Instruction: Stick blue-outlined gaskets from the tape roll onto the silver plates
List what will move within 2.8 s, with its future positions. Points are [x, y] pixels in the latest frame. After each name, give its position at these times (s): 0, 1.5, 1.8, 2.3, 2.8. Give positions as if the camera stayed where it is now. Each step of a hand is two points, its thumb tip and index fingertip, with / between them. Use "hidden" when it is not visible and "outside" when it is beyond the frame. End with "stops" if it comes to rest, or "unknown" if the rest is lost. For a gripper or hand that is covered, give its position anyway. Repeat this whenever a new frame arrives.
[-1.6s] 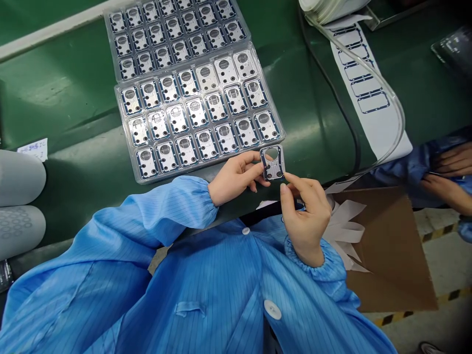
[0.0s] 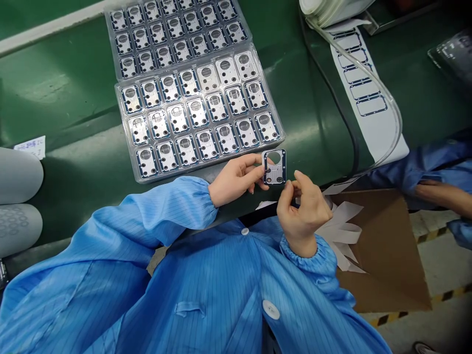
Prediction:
silver plate with blue gasket: [274, 167] [274, 179] [270, 195] stops
blue-handled tool: hidden [438, 194] [438, 194] [438, 194] [399, 191]
left hand: [277, 167]/[274, 168] [278, 168]/[273, 180] [279, 178]/[273, 188] [284, 186]/[265, 198] [281, 182]/[265, 194]
right hand: [290, 186]/[295, 173] [280, 184]/[278, 189] [282, 183]/[276, 194] [333, 183]/[313, 195] [427, 187]/[409, 197]

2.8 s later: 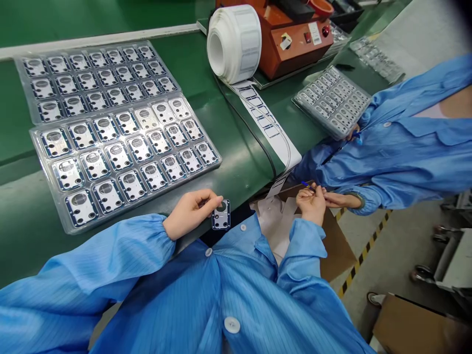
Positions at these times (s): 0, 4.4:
silver plate with blue gasket: [221, 214] [141, 115]
blue-handled tool: [308, 185] [246, 291]
right hand: [321, 179]/[315, 188] [225, 280]/[208, 269]

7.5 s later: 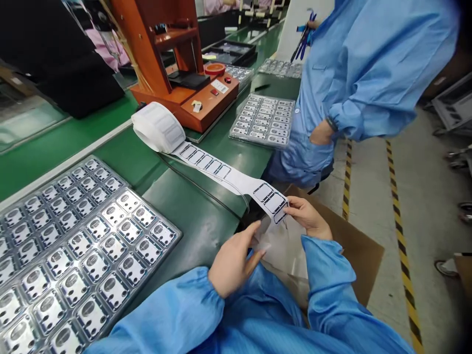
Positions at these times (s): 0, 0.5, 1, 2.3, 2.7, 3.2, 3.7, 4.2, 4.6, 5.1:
silver plate: [114, 214] [114, 214] [114, 214] [114, 214] [114, 214] [114, 214] [114, 216] [115, 255] [178, 276] [183, 271]
blue-outlined gasket: [277, 206] [264, 202] [268, 204] hidden [199, 243] [194, 242] [197, 239] [198, 237] [197, 255] [192, 264]
white gasket tape strip: [235, 179] [224, 175] [226, 176] [221, 180] stops
left hand: [262, 251]/[259, 223] [261, 212]/[261, 202] [262, 208]/[262, 206] [244, 298]/[237, 281] [121, 223]/[111, 211] [125, 220]/[114, 209] [124, 218]/[109, 205] [133, 248]/[135, 241] [187, 271]/[185, 262] [185, 266]/[189, 263]
right hand: [281, 210]/[277, 205] [272, 203]/[270, 195] [285, 195]/[277, 189] [274, 242]/[271, 239] [204, 253]/[208, 247] [199, 252]/[204, 245] [202, 250]/[206, 242] [204, 249]/[208, 243] [203, 266]/[208, 261] [201, 275]/[204, 271]

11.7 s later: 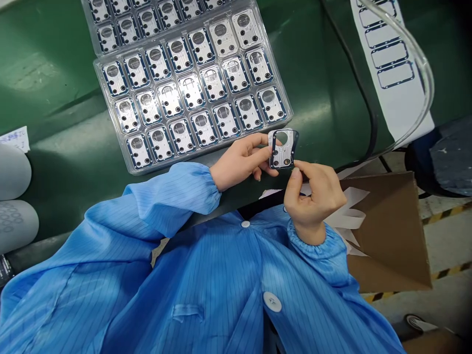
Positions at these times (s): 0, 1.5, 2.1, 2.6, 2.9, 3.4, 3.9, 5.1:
silver plate: [281, 148] [282, 148] [283, 150] [285, 153] [287, 158] [286, 166] stops
blue-outlined gasket: [285, 148] [285, 148] [286, 150] [288, 153] [289, 158] [286, 166] stops
left hand: [277, 149]/[281, 149] [281, 149]/[283, 147] [283, 152]/[284, 150] [282, 154]/[286, 152] [285, 157]/[288, 157] [283, 166]/[290, 161] [282, 168]/[292, 164] [282, 157]/[291, 161]
right hand: [295, 172]/[289, 165] [300, 169]/[292, 163] [297, 173]/[293, 165] [309, 166]/[302, 158] [309, 164]/[304, 147] [303, 156]/[301, 155] [305, 154]/[303, 155] [298, 155]/[295, 162]

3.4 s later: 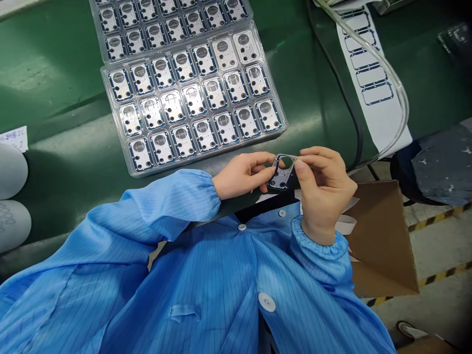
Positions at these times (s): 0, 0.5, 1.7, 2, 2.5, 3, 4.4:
silver plate: [282, 172] [282, 173] [282, 172] [284, 171] [268, 176] [270, 176] outside
blue-outlined gasket: [282, 172] [282, 173] [282, 172] [284, 171] [268, 176] [270, 176] outside
left hand: [279, 172]/[286, 168] [278, 174]/[288, 171] [278, 164]/[287, 167] [286, 171]/[281, 176] [283, 155]/[267, 170] [277, 153]/[273, 168] [345, 95]/[327, 95]
right hand: [297, 163]/[295, 162] [300, 161]/[298, 162] [293, 163]/[290, 169] [294, 163]/[291, 171] [270, 181]/[268, 170] [271, 184]/[265, 170] unknown

